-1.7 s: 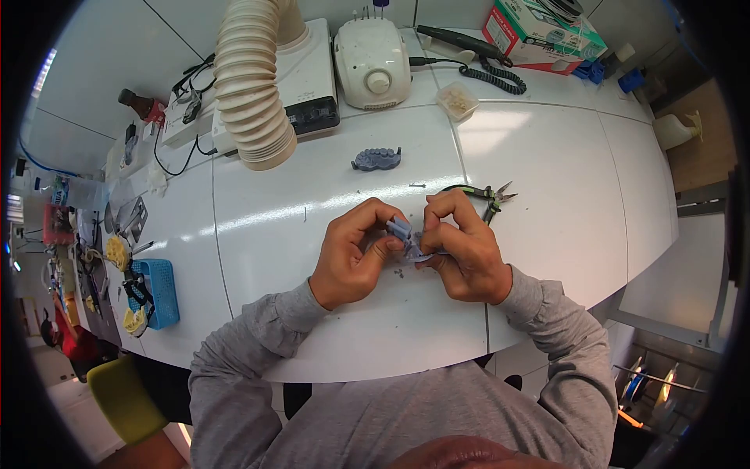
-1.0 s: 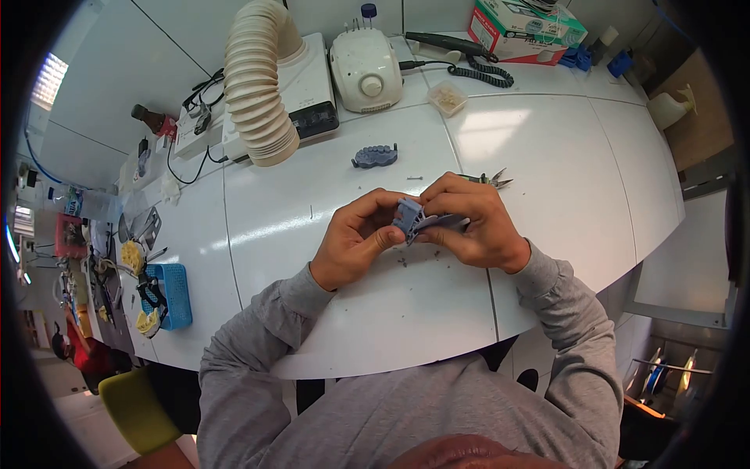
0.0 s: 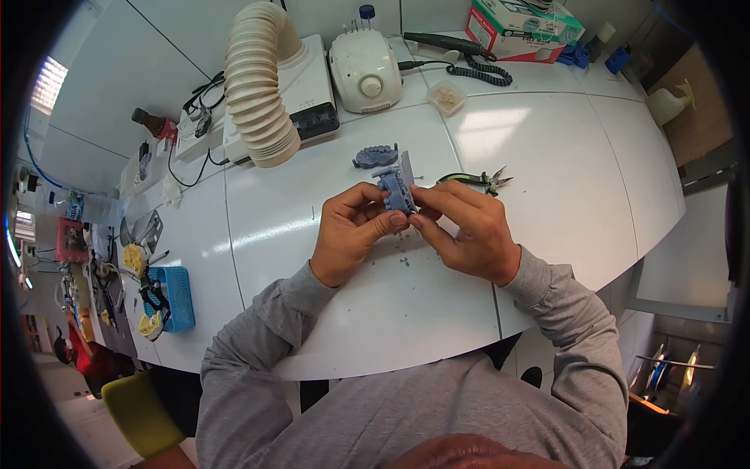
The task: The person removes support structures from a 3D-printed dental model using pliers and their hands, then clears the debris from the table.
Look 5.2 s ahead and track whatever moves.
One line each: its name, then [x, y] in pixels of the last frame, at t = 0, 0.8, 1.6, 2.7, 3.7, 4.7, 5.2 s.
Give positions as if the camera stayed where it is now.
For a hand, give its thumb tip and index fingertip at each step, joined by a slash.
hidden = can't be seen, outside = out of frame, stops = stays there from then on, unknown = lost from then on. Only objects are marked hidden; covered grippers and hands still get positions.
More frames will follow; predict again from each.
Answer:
blue-gray 3D-printed dental model: [395, 195] [401, 206] [384, 189] [401, 199] [388, 194] [386, 187] [367, 183]
gray printed support structure with flat base: [407, 177] [407, 185] [453, 147] [450, 136] stops
green and black pliers: [484, 182] [484, 182] [484, 182] [484, 182] [450, 179] [488, 161] [472, 138]
left hand: [400, 217]/[395, 204] [411, 228]/[403, 218] [380, 205]/[392, 187] [403, 223]/[403, 206] [385, 208]/[394, 197] [363, 197]/[384, 172] [344, 182]/[383, 180]
right hand: [417, 220]/[414, 191] [422, 225]/[417, 198] [487, 154]/[471, 131] [424, 201]/[424, 193] [454, 205]/[452, 193] [486, 189]/[498, 105] [527, 134]/[484, 137]

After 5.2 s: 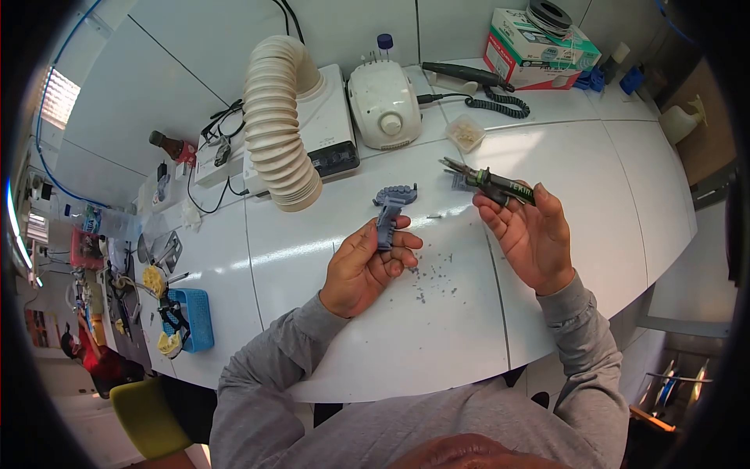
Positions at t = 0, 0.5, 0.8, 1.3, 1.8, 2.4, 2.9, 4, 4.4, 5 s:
blue-gray 3D-printed dental model: [387, 224] [397, 237] [406, 243] [403, 235] [413, 251] [427, 269] [429, 263] [421, 268] [419, 271] [418, 274]
green and black pliers: [490, 183] [496, 182] [522, 230] [509, 238] [480, 271] [476, 269] hidden [458, 265] stops
left hand: [364, 223]/[402, 220] [388, 240]/[417, 215] [392, 238]/[426, 226] [396, 242]/[426, 233] [427, 266]/[441, 246] [433, 281]/[442, 256] [421, 269]/[436, 268] [415, 276]/[431, 239] [416, 276]/[432, 239] [408, 275]/[437, 252]
right hand: [543, 183]/[502, 182] [548, 190]/[473, 180] [509, 271]/[480, 212] [481, 263]/[468, 247] [450, 264]/[456, 255] [452, 262]/[454, 248] unknown

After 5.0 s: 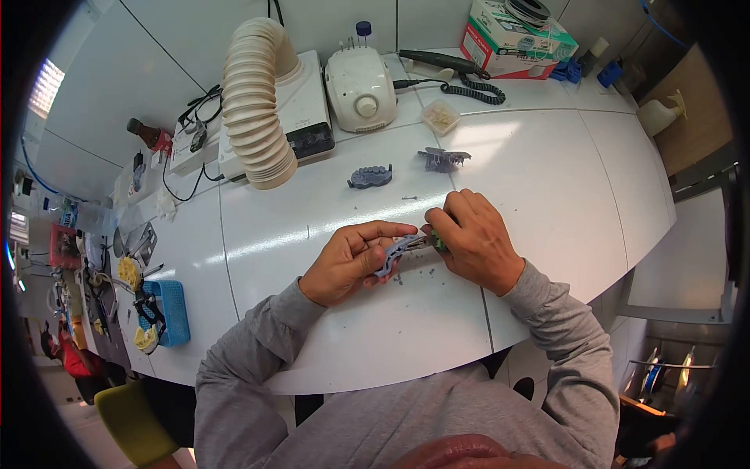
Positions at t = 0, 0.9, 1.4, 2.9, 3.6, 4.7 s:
blue-gray 3D-printed dental model: [395, 251] [397, 246] [386, 227] [392, 233] [384, 224] [393, 236]
left hand: [385, 249]/[414, 231] [393, 264]/[400, 217] [379, 236]/[388, 196] [398, 254]/[396, 205] [379, 234]/[391, 193] [389, 250]/[398, 204]
right hand: [434, 230]/[440, 225] [441, 250]/[435, 231] [441, 232]/[442, 210] [441, 247]/[439, 230] [450, 237]/[451, 218] [441, 242]/[442, 222]

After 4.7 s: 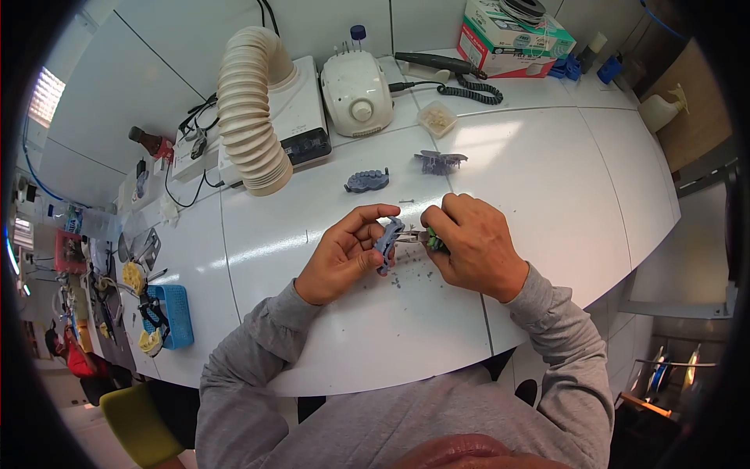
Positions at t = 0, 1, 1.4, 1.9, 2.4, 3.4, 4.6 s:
left hand: [383, 254]/[393, 208] [389, 261]/[384, 206] [390, 263]/[389, 209] [379, 245]/[390, 203] [380, 249]/[385, 198] [395, 256]/[391, 208] [398, 259]/[389, 205]
right hand: [438, 245]/[437, 225] [419, 251]/[434, 239] [418, 255]/[436, 249] [430, 238]/[437, 223] [435, 255]/[437, 238] [444, 246]/[442, 240] [447, 238]/[450, 234]

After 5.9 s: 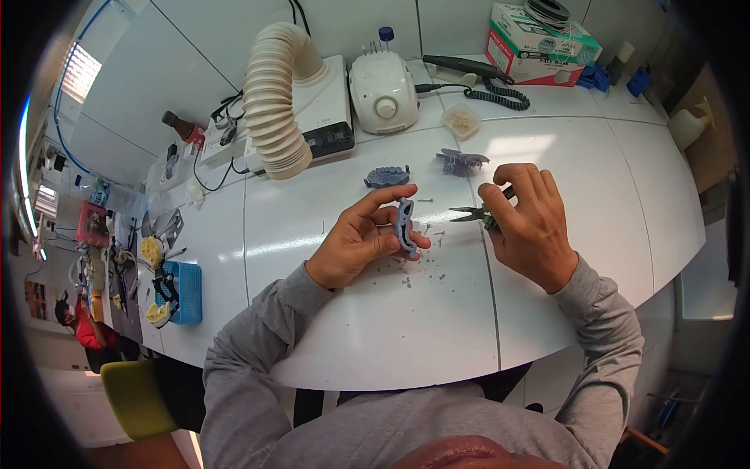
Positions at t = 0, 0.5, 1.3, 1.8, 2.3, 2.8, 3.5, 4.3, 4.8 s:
blue-gray 3D-printed dental model: [404, 227] [404, 233] [410, 233] [408, 231] [385, 203] [402, 222] [400, 203] [397, 213] [408, 225]
green and black pliers: [486, 215] [465, 248] [450, 243] [445, 241] [509, 193] [500, 201] [487, 214] [464, 239] [457, 227]
left hand: [403, 244]/[411, 187] [408, 248]/[407, 201] [412, 245]/[414, 198] [414, 248]/[410, 198] [395, 226]/[377, 177] [385, 231]/[392, 208] [392, 219]/[388, 170] [396, 223]/[391, 176] [406, 235]/[402, 190]
right hand: [502, 210]/[492, 196] [474, 241]/[473, 225] [471, 231]/[471, 223] [468, 233]/[468, 222] [515, 216]/[517, 179] unknown

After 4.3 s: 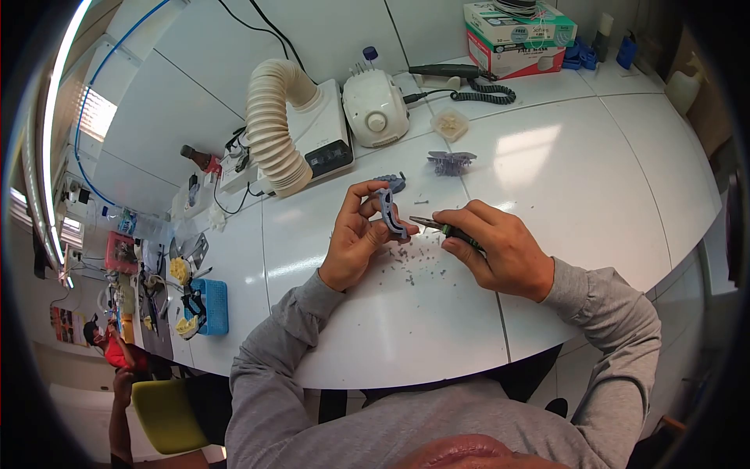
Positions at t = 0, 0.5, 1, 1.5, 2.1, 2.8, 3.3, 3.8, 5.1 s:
blue-gray 3D-printed dental model: [390, 215] [401, 225] [403, 229] [398, 224] [402, 226] [389, 221] [405, 235] [421, 228] [419, 229]
green and black pliers: [451, 231] [442, 221] [440, 222] [444, 220] [444, 216] [497, 190] stops
left hand: [388, 223]/[383, 182] [398, 233]/[394, 194] [400, 238]/[398, 202] [394, 229]/[400, 191] [399, 236]/[406, 196] [393, 235]/[407, 202] [409, 254]/[402, 198] [406, 246]/[406, 229] [400, 238]/[406, 221]
right hand: [444, 254]/[439, 225] [452, 242]/[433, 212] [450, 241]/[428, 216] [451, 243]/[431, 207] [450, 240]/[431, 205] [499, 211]/[488, 188] [411, 241]/[411, 216] [445, 217]/[429, 204] [435, 222]/[432, 213]

